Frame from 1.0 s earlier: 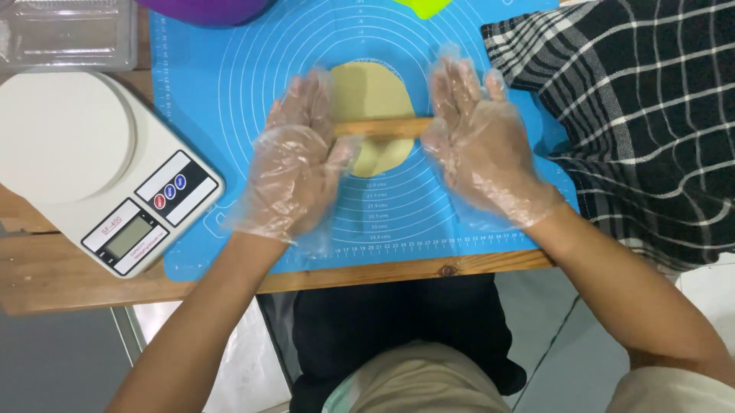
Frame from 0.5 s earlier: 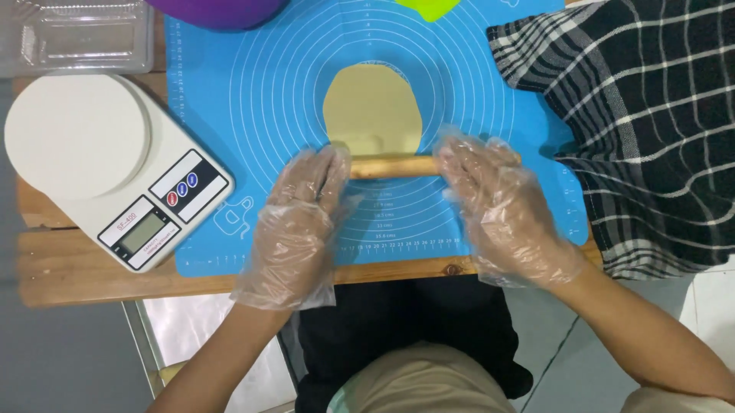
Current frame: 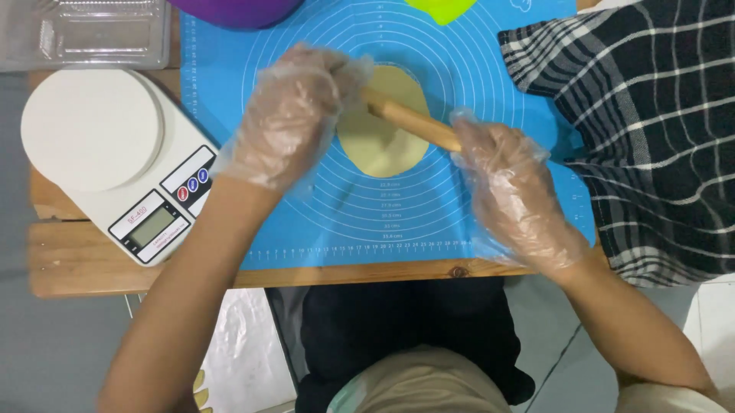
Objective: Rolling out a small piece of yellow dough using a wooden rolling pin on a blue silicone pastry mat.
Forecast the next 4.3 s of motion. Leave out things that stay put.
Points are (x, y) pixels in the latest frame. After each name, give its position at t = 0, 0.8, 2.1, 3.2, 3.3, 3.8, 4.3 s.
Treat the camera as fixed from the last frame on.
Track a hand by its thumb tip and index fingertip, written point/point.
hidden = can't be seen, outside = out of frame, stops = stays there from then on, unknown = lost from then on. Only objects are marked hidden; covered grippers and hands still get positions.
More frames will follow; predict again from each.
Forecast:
wooden rolling pin: (411, 120) (391, 130) (377, 161) (384, 94) (387, 87) (390, 108) (402, 155)
left hand: (338, 80)/(334, 110) (401, 42)/(363, 18) (325, 142)/(311, 90) (344, 63)/(327, 22) (348, 52)/(334, 7) (348, 108)/(345, 54) (379, 215)/(343, 143)
right hand: (470, 150)/(449, 119) (403, 183)/(415, 124) (435, 182)/(418, 148) (426, 52)/(445, 34) (443, 53)/(435, 39) (419, 74)/(426, 6) (448, 161)/(449, 110)

